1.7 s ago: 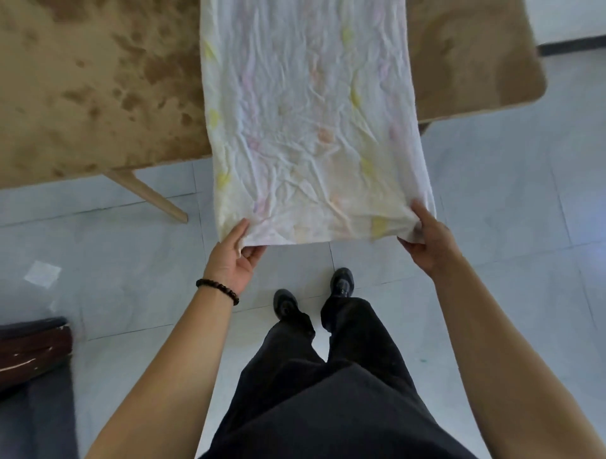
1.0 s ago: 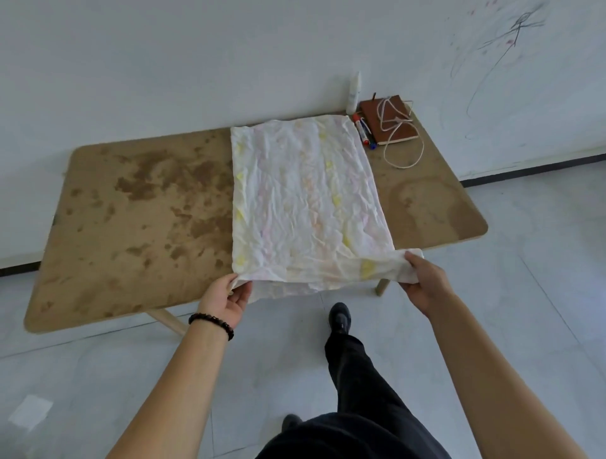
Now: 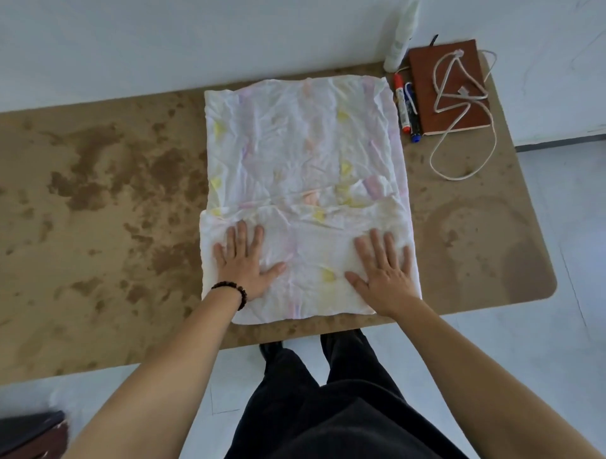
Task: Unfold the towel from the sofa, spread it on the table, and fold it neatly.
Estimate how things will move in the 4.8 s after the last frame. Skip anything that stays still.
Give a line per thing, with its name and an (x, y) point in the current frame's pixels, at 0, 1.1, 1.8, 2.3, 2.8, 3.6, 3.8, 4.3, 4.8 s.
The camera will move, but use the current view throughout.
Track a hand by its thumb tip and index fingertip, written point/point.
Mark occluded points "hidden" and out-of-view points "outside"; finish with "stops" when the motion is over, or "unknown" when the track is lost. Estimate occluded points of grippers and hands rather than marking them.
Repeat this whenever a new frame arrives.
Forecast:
white towel with pastel spots: (306, 201) (299, 210) (285, 222) (297, 183) (298, 179) (302, 177) (301, 175) (305, 175) (260, 172)
left hand: (283, 262)/(258, 226) (210, 310)/(244, 285) (177, 251)/(189, 235) (195, 126)/(204, 126) (236, 175)/(213, 153) (264, 151)/(244, 128) (285, 162)/(265, 132) (327, 200)/(312, 171) (214, 217)/(213, 199)
right hand: (348, 271)/(360, 237) (389, 303)/(375, 282) (401, 244)/(398, 253) (379, 113)/(385, 120) (330, 181)/(340, 152) (345, 203)/(359, 175) (371, 180)/(401, 164) (376, 182)/(374, 186) (276, 142)/(285, 140)

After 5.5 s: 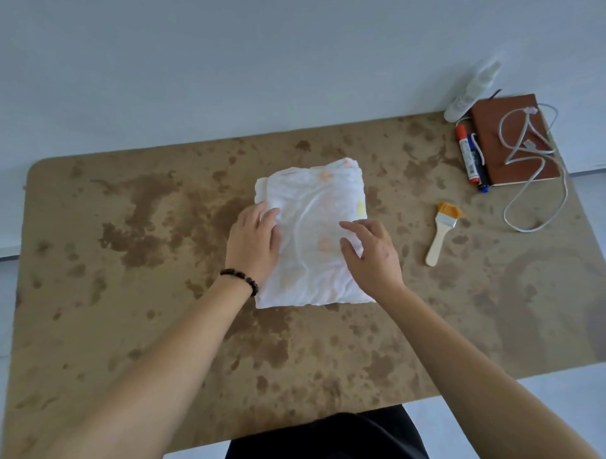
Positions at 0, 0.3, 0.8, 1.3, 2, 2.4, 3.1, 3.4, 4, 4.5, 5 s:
white towel with pastel spots: (311, 235) (309, 237) (307, 239) (311, 235) (334, 286) outside hidden hidden hidden outside outside
left hand: (275, 228)/(274, 215) (277, 182)/(261, 173) (284, 233)/(263, 210) (292, 256)/(261, 241) (283, 282)/(280, 273) outside unknown
right hand: (345, 240)/(342, 222) (342, 273)/(338, 250) (311, 183)/(323, 162) (338, 238)/(360, 222) (373, 279)/(368, 256) outside/(198, 436) unknown

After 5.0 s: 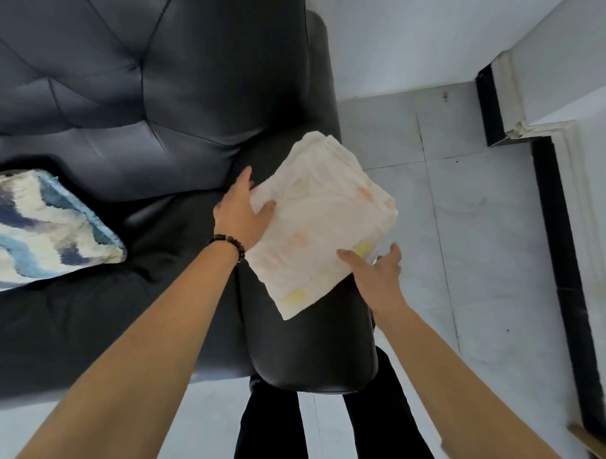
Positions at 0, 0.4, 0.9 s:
white towel with pastel spots: (317, 222) (304, 222) (306, 201)
left hand: (272, 201)/(247, 170) (270, 249)/(274, 244) (291, 238)/(274, 212)
right hand: (340, 250)/(386, 239) (348, 180)/(356, 160) (333, 220)/(349, 188)

